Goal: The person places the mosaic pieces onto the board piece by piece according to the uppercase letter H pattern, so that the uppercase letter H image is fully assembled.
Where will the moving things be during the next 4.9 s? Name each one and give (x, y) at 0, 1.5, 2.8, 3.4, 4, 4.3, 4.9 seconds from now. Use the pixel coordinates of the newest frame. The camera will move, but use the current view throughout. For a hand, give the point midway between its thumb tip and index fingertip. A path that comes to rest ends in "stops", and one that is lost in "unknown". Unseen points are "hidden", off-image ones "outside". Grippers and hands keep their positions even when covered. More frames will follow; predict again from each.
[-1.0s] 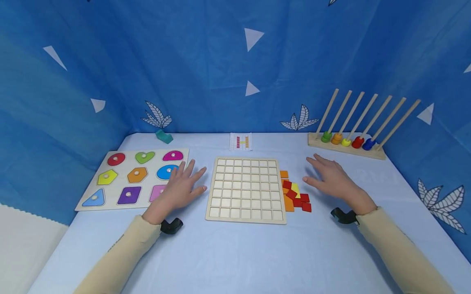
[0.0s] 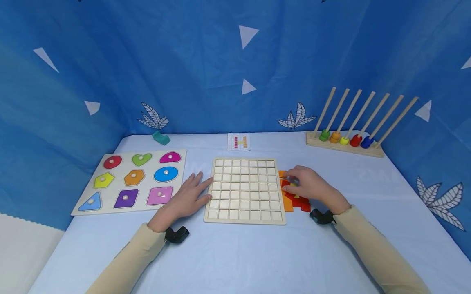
red square mosaic tile: (286, 184) (286, 182) (283, 174) (265, 173) (252, 176) (248, 176) (238, 172)
right hand: (284, 185) (285, 186) (281, 178) (263, 177) (250, 178) (245, 179) (235, 174)

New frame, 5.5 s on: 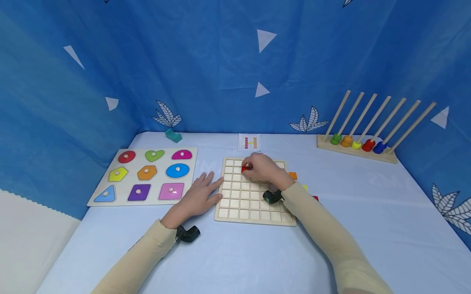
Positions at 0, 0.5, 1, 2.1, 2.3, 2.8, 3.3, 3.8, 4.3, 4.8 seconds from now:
right hand: (242, 172) (244, 172) (262, 169) (303, 193) (302, 194) (301, 197) (302, 198) (304, 196) stops

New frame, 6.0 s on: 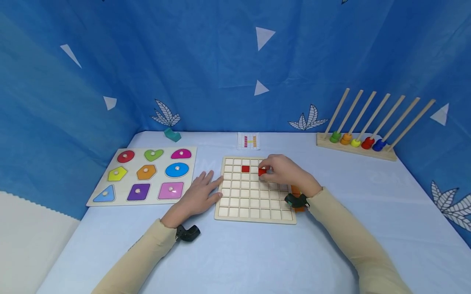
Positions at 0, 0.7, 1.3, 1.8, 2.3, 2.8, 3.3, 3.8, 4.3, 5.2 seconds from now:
red square mosaic tile: (262, 171) (250, 172) (246, 173) stops
right hand: (259, 174) (247, 175) (244, 176) (243, 177) (243, 178) (243, 178) (253, 172) (283, 177) (308, 185) (314, 197)

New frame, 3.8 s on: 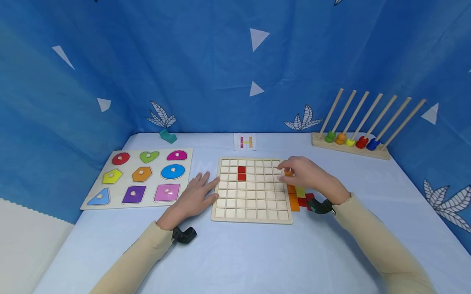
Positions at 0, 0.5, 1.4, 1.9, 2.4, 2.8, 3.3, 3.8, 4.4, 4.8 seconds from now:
red square mosaic tile: hidden (310, 196) (310, 196) (308, 191) (309, 192) (310, 191) (310, 190) (310, 190) (295, 183) (267, 180)
right hand: (280, 177) (303, 185) (310, 197) (309, 196) (309, 196) (309, 195) (309, 195) (309, 195) (293, 187) (265, 185)

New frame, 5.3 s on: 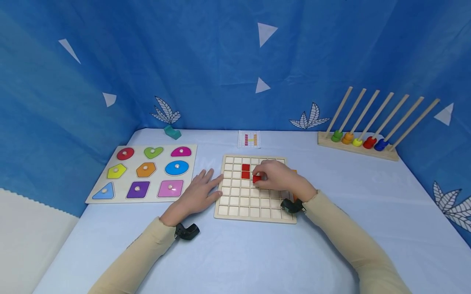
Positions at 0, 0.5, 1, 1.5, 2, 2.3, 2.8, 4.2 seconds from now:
red square mosaic tile: (257, 179) (248, 180) stops
right hand: (254, 182) (245, 183) (243, 184) (243, 184) (244, 184) (254, 181) (291, 185) (314, 205)

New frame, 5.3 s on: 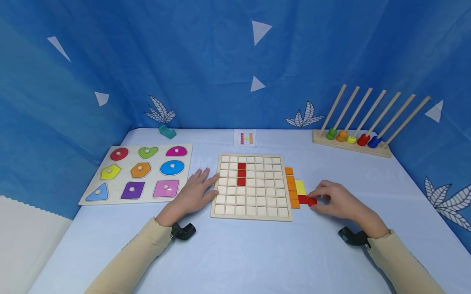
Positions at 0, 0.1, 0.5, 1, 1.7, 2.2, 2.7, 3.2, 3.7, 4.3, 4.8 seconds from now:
red square mosaic tile: (312, 201) (312, 201) (313, 200) (313, 198) (300, 191) (269, 186) (251, 186) (244, 186) stops
right hand: (310, 206) (310, 206) (311, 204) (312, 203) (299, 195) (266, 190) (248, 188) (240, 189) stops

